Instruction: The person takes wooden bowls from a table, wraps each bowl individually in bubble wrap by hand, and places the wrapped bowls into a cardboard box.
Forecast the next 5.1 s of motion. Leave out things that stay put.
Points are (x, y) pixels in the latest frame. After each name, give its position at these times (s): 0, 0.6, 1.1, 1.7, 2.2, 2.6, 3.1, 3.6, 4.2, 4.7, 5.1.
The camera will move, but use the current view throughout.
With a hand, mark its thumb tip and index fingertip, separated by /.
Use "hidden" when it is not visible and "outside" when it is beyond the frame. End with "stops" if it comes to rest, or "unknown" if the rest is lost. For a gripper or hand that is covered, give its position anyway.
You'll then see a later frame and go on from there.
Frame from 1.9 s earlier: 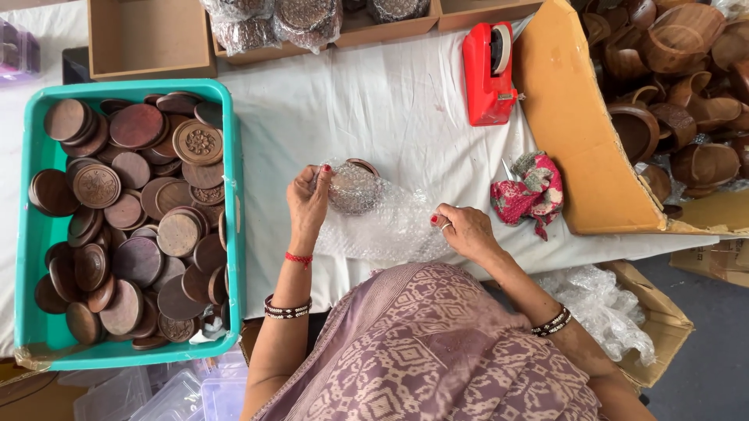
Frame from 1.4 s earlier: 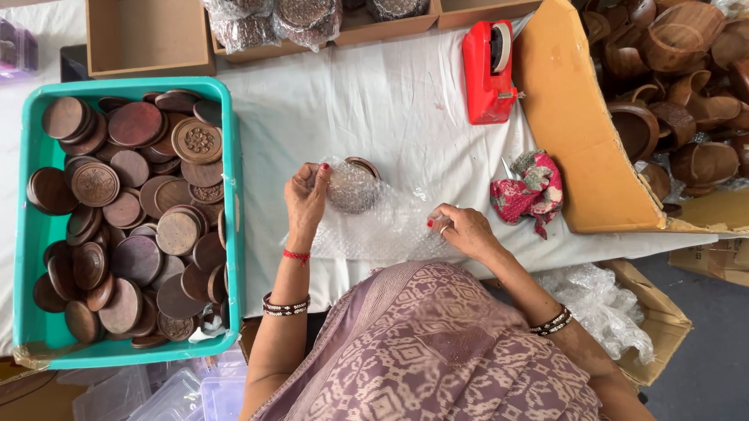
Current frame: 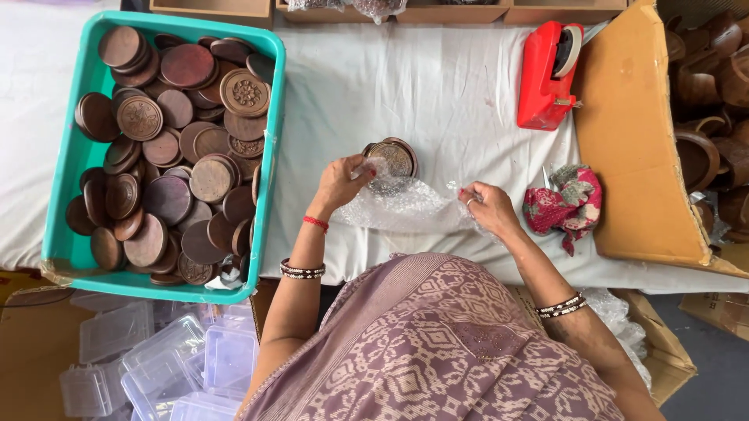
round wooden bowl with carved top: (390, 165) (390, 165) (390, 165) (390, 165) (390, 165) (390, 165) (390, 166) (392, 169) (421, 178) stops
clear bubble wrap sheet: (404, 203) (429, 171) (427, 147) (375, 172) (389, 149) (380, 168) (378, 169) (382, 171) (413, 182) (418, 184) (418, 184)
left hand: (372, 174)/(368, 167) (367, 130)/(375, 129) (362, 125)/(376, 118) (309, 196)/(331, 186) (404, 192)/(410, 161) (392, 226)/(389, 207) (405, 186)/(396, 139) (389, 213)/(377, 138) (430, 214)/(410, 157) (425, 201)/(410, 153) (429, 212)/(423, 158)
right hand: (460, 195)/(461, 199) (497, 170)/(494, 162) (471, 200)/(466, 169) (436, 208)/(432, 190) (426, 198)/(431, 187) (419, 176)/(417, 156) (404, 198)/(410, 143) (404, 201)/(417, 142) (439, 202)/(444, 154) (442, 183)/(448, 155) (422, 207)/(429, 157)

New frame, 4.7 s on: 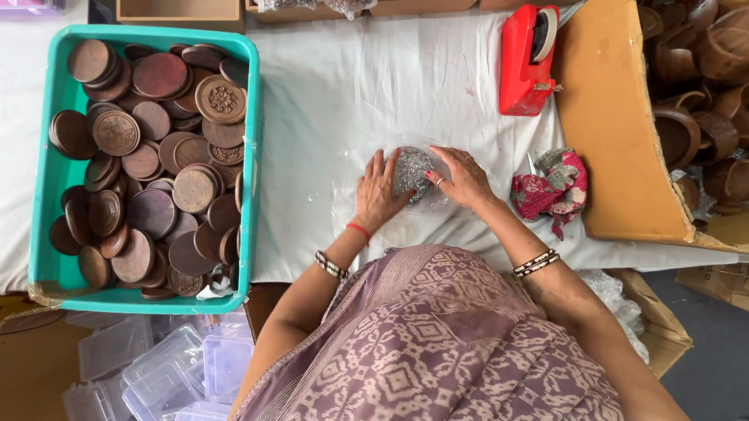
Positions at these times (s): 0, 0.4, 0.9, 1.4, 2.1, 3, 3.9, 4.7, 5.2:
clear bubble wrap sheet: (406, 178) (406, 178) (410, 184) (409, 185) (412, 184) (405, 156) (411, 160) (406, 153) (404, 149)
left hand: (414, 195)/(395, 147) (419, 205)/(408, 151) (408, 218)/(402, 150) (399, 219)/(380, 150) (398, 167)/(376, 175) (376, 170)/(351, 169) (360, 186)/(341, 159) (379, 187)/(383, 200) (423, 238)/(418, 205)
right hand: (430, 175)/(433, 147) (411, 200)/(415, 150) (415, 208)/(436, 145) (427, 211)/(435, 149) (429, 180)/(439, 160) (473, 203)/(476, 190) (483, 202)/(490, 188) (477, 198)/(477, 204) (458, 182)/(449, 188)

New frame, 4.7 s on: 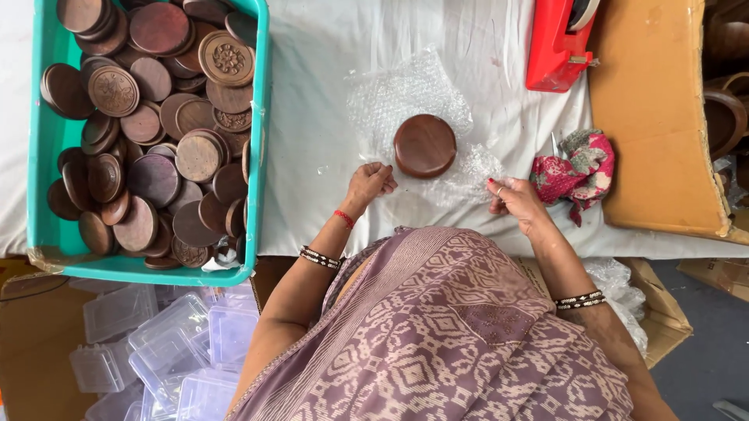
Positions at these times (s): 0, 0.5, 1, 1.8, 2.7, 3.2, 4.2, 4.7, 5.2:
clear bubble wrap sheet: (419, 132) (418, 128) (416, 122) (413, 122) (417, 126) (428, 137) (429, 143) (431, 152) (429, 151)
left hand: (389, 166)/(391, 180) (432, 222)/(428, 187) (425, 180)/(420, 175) (401, 165)/(395, 167) (376, 96)/(369, 95) (419, 156)/(423, 147) (419, 191)/(427, 153) stops
right hand: (489, 183)/(489, 189) (473, 166)/(463, 171) (476, 152)/(455, 151) (438, 181)/(425, 157) (437, 188)/(424, 160) (437, 186)/(428, 163) (444, 97)/(449, 89) (439, 175)/(429, 163) (438, 185)/(437, 178)

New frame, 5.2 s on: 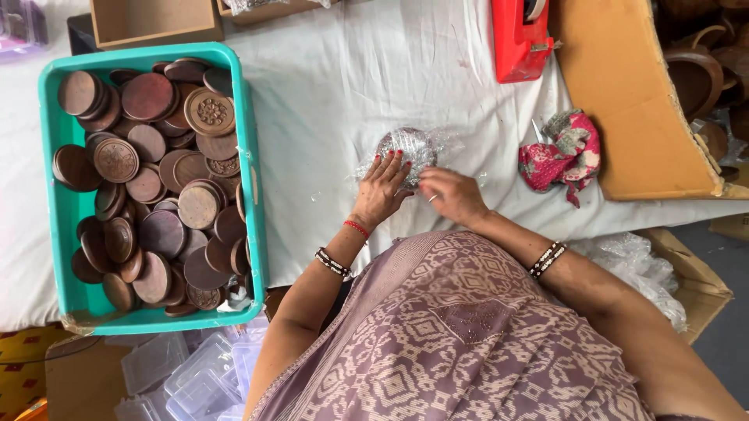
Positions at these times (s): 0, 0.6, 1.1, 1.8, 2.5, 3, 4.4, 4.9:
right hand: (425, 189)/(424, 182) (458, 129)/(458, 150) (445, 140)/(445, 144) (424, 165)/(423, 142) (430, 185)/(419, 172) (526, 72)/(526, 61) (536, 50)/(537, 50) (532, 62)/(532, 66)

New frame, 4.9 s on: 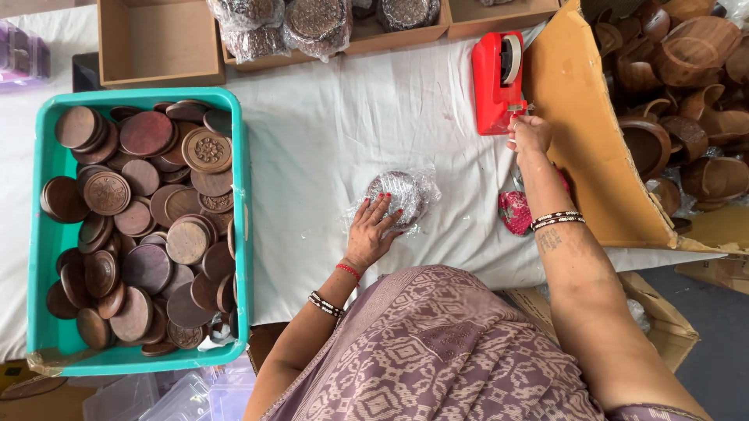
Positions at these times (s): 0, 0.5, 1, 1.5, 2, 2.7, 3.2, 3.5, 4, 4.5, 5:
left hand: (401, 233)/(401, 212) (400, 234)/(401, 214) (401, 232)/(401, 211) (400, 231)/(399, 209) (400, 231)/(400, 210) (400, 232)/(400, 211) (400, 232)/(395, 207) (400, 233)/(391, 202) (351, 228)/(334, 217) (355, 218)/(351, 225) (377, 240)/(382, 200)
right hand: (512, 117)/(512, 120) (518, 123)/(521, 124) (447, 189)/(445, 188) (408, 217)/(413, 220) (410, 220)/(422, 225) (414, 213)/(416, 204) (408, 231)/(404, 213) stops

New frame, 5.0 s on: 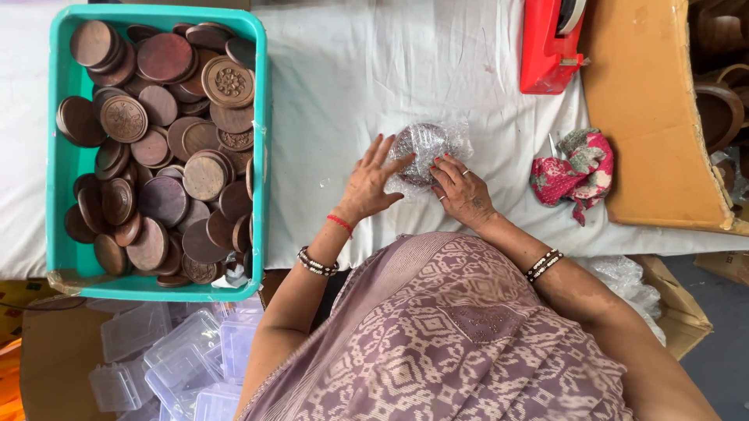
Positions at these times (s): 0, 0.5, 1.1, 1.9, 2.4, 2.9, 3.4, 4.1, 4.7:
left hand: (401, 194)/(411, 151) (422, 192)/(429, 164) (427, 193)/(430, 165) (425, 193)/(429, 164) (426, 195)/(430, 166) (426, 194)/(430, 165) (431, 192)/(433, 163) (427, 191)/(431, 163) (399, 190)/(378, 152)
right hand: (436, 189)/(434, 169) (440, 184)/(438, 171) (558, 71)/(564, 61) (561, 47)/(561, 49) (557, 77)/(557, 80) (558, 83)/(562, 87) (491, 152)/(490, 152) (434, 177)/(449, 189) (456, 182)/(460, 171)

